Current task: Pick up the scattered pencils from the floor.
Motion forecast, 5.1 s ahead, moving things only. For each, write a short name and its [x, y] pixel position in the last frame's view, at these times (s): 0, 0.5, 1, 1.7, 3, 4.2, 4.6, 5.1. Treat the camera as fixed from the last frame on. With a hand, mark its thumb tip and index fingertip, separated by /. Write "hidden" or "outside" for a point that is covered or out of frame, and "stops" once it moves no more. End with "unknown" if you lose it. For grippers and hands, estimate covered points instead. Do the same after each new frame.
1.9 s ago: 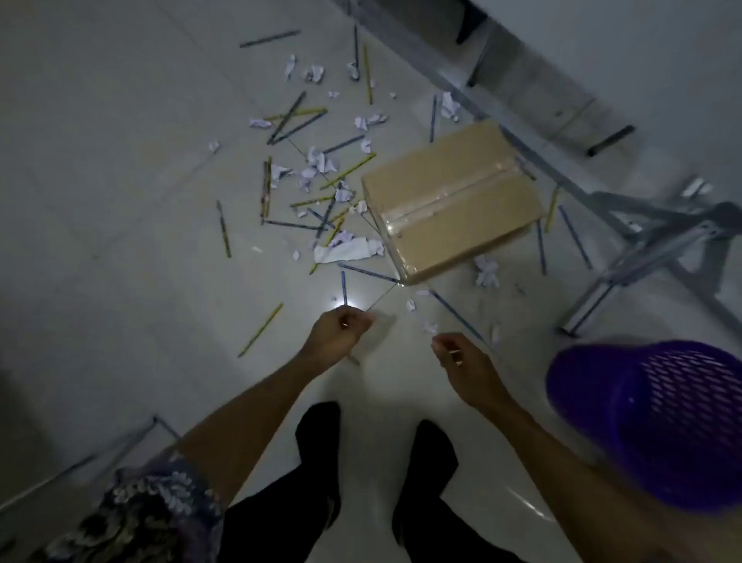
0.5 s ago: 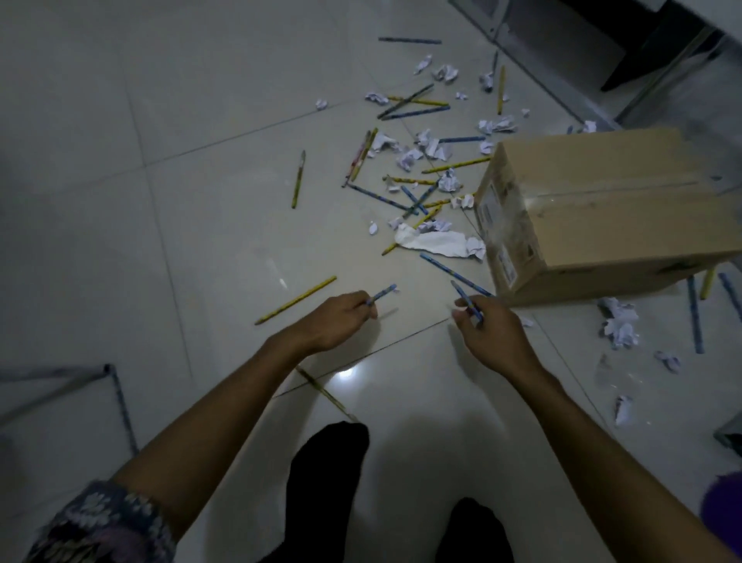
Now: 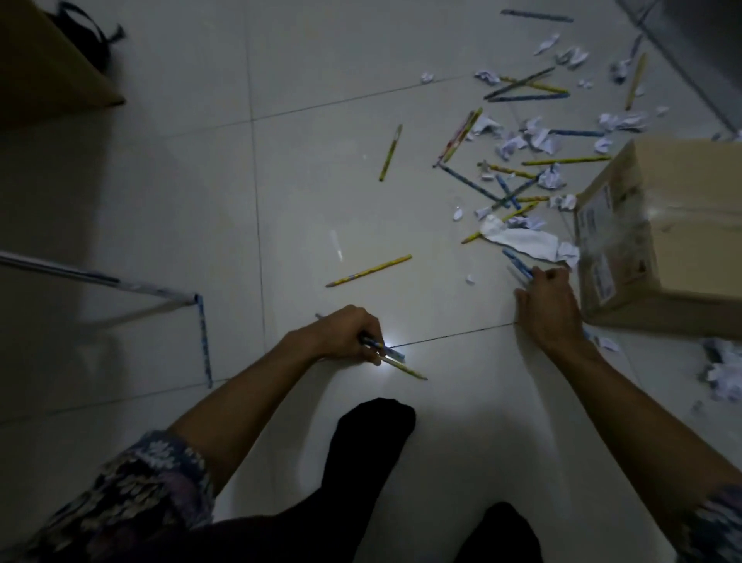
bunch of colored pencils: [373, 346] [306, 309] [191, 322] [288, 289] [378, 130] [429, 130] [433, 132] [423, 141]
bunch of blue and yellow pencils: [524, 269] [435, 290] [359, 285] [393, 231] [453, 199] [533, 224] [509, 147] [468, 131]
yellow pencil: [370, 270] [370, 270] [370, 270] [380, 242] hidden hidden hidden hidden
pink pencil: [453, 139] [453, 139] [453, 139] [453, 139] [453, 139] [453, 139] [453, 139] [435, 168]
left hand: [381, 363]/[381, 350] [320, 302]/[323, 315] [222, 322]/[198, 339] [291, 267]/[295, 276] [406, 137]/[386, 139] [448, 111]/[444, 127] [458, 145]/[448, 147] [439, 150]/[427, 160]
right hand: [522, 291]/[538, 278] [431, 300]/[432, 306] [336, 301]/[347, 299] [375, 233]/[377, 246] [455, 169]/[441, 189] [520, 188]/[510, 199] [487, 133]/[481, 151] [442, 135]/[463, 148]

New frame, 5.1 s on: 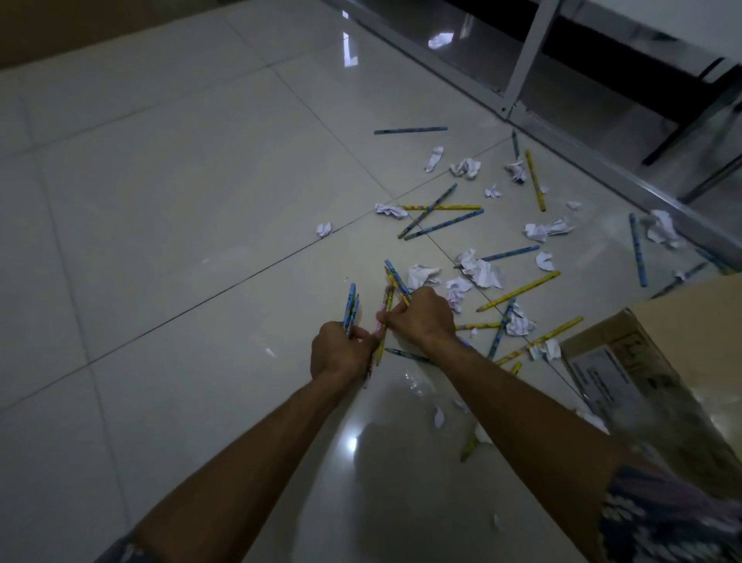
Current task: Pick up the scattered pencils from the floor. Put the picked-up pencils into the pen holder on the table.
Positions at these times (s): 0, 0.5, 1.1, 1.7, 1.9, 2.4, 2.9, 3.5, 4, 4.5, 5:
bunch of colored pencils: [350, 316] [363, 317] [385, 320] [334, 355] [357, 358] [444, 346] [388, 365] [437, 298] hidden hidden hidden
bunch of blue and yellow pencils: [401, 290] [410, 291] [471, 340] [432, 321] [461, 355] [549, 362] [510, 322] [634, 322] hidden hidden hidden
pink pencil: [377, 342] [385, 350] [364, 358] [341, 367] [361, 361] hidden hidden hidden hidden hidden hidden
left hand: [377, 329]/[365, 342] [396, 325]/[370, 345] [410, 337]/[377, 342] [343, 345]/[358, 370] [381, 339]/[367, 359] [460, 379]/[438, 362] [397, 390]/[375, 401] [486, 266]/[504, 292] unknown
right hand: [375, 311]/[403, 312] [394, 304]/[404, 314] [446, 344]/[448, 364] [415, 330]/[426, 350] [449, 346]/[438, 356] [524, 338]/[522, 358] [492, 337]/[506, 346] [601, 270]/[562, 292] unknown

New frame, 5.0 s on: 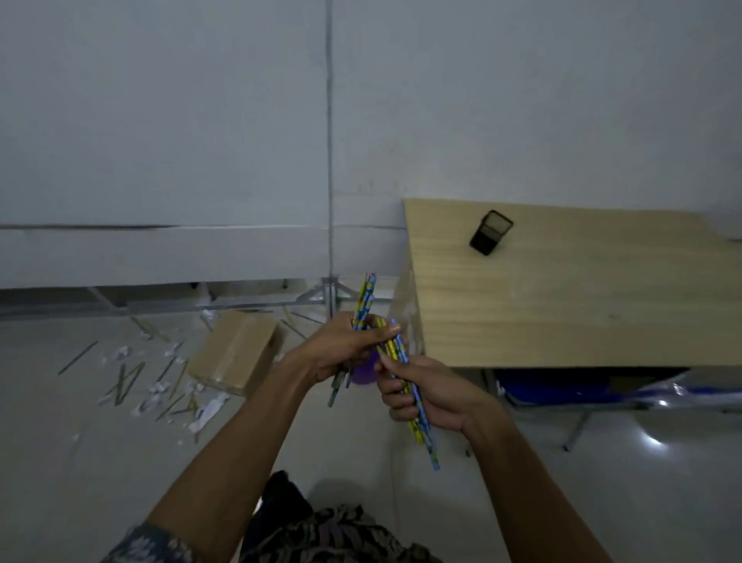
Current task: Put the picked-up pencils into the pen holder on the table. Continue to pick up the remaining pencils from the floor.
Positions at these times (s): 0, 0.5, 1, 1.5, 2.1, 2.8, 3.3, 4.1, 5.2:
bunch of colored pencils: [355, 331] [479, 254] [479, 227] [475, 200] [497, 202] hidden hidden hidden hidden
bunch of blue and yellow pencils: [408, 385] [504, 302] [565, 215] [522, 212] [516, 220] [507, 218] [507, 218] hidden hidden
bunch of mostly yellow pencils: hidden hidden hidden hidden hidden hidden hidden [277, 269] [292, 319]
bunch of mostly blue pencils: hidden hidden hidden hidden hidden hidden hidden [282, 280] [308, 317]
left hand: [400, 326]/[396, 340] [513, 261]/[506, 273] [491, 210]/[490, 220] [478, 178]/[482, 200] [510, 201]/[497, 212] [469, 238]/[468, 243] [362, 310]/[367, 319] [268, 303]/[271, 309] [294, 312]/[288, 315]
right hand: [379, 356]/[377, 370] [491, 287]/[491, 302] [559, 205]/[550, 212] [515, 204]/[514, 216] [514, 227]/[517, 215] [494, 254]/[492, 258] [399, 309]/[399, 313] [298, 310]/[297, 310] [310, 326]/[313, 327]

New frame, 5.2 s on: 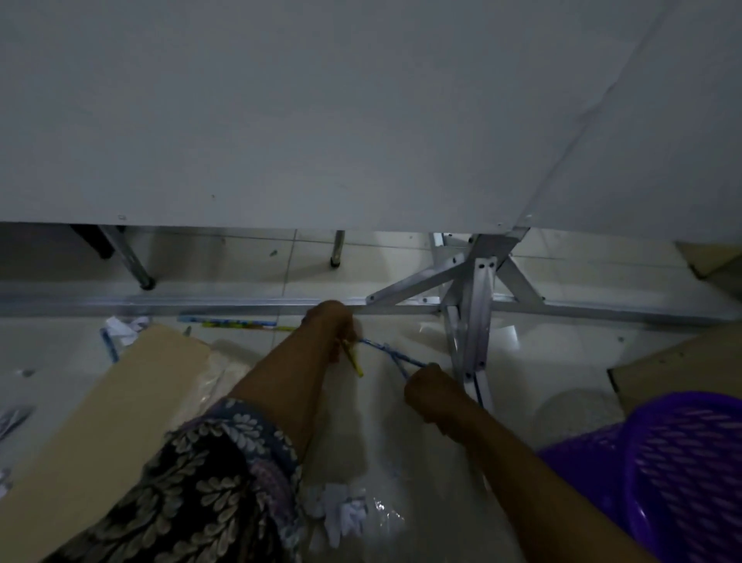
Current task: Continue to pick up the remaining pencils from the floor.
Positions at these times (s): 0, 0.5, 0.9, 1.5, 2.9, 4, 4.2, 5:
bunch of mostly yellow pencils: [350, 356] [346, 342] [254, 289] [135, 307] [4, 389] [109, 342] [108, 347] [35, 426]
bunch of mostly blue pencils: [400, 358] [376, 350] [308, 327] [248, 326] [95, 385] [170, 310] [176, 310] [112, 286]
left hand: [358, 341]/[341, 346] [341, 329]/[338, 337] [244, 288]/[252, 308] [140, 310]/[147, 326] outside [133, 346]/[97, 363] [125, 353]/[95, 370] [11, 385]/[31, 382]
right hand: [411, 389]/[414, 388] [375, 364]/[386, 355] [313, 342]/[311, 340] [247, 325]/[263, 317] outside/[13, 460] [145, 339]/[174, 319] [166, 336]/[187, 324] [53, 295]/[83, 305]

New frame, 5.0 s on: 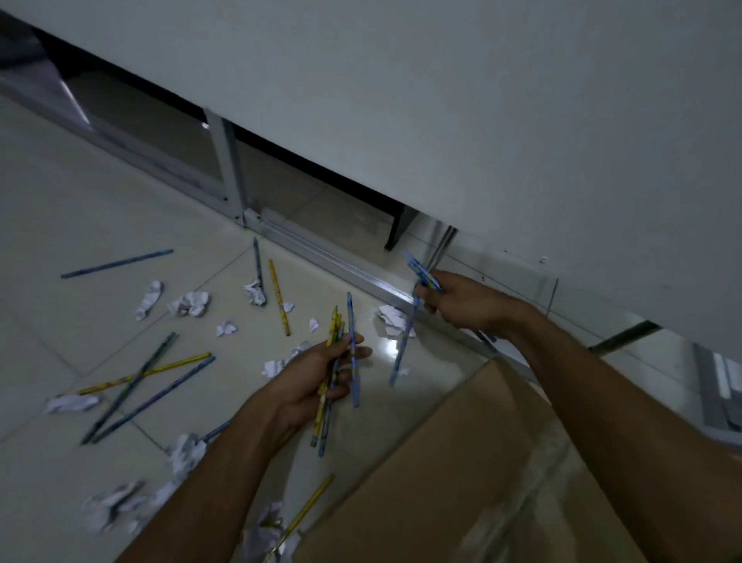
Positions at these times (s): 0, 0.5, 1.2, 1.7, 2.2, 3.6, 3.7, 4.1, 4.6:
bunch of mostly yellow pencils: [330, 374] [253, 418] [276, 467] [294, 466] outside outside outside outside hidden
bunch of mostly blue pencils: [434, 290] [400, 348] [365, 533] [375, 526] outside outside outside outside hidden
left hand: [351, 338]/[363, 343] [282, 351]/[273, 379] [291, 510]/[280, 514] [291, 504]/[272, 527] [209, 519]/[220, 532] outside outside outside unknown
right hand: [420, 286]/[425, 301] [368, 318]/[357, 329] [321, 452]/[338, 489] [325, 477]/[345, 497] [295, 524]/[303, 546] outside outside outside unknown

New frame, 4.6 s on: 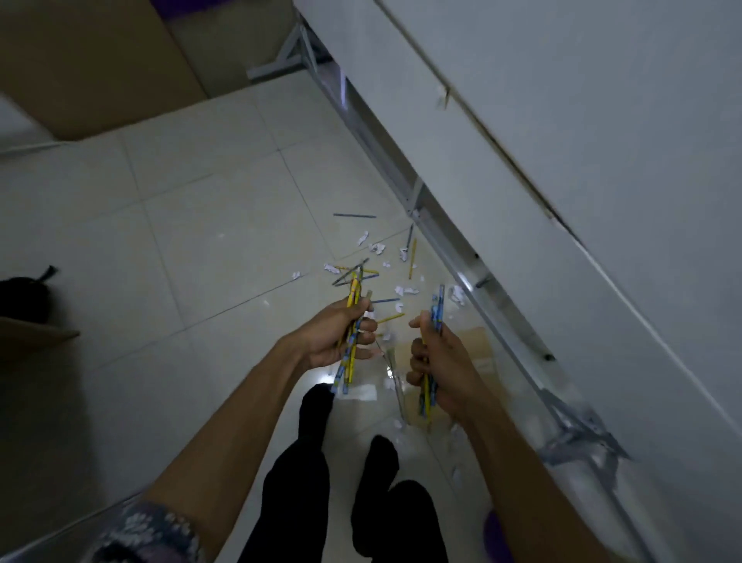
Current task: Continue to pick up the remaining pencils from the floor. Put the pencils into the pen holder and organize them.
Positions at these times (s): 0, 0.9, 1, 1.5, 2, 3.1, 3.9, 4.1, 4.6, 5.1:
bunch of mostly yellow pencils: [351, 330] outside outside hidden hidden hidden outside outside hidden outside
bunch of mostly blue pencils: [432, 348] hidden hidden hidden hidden hidden hidden hidden hidden outside
left hand: [370, 300]/[370, 312] outside unknown

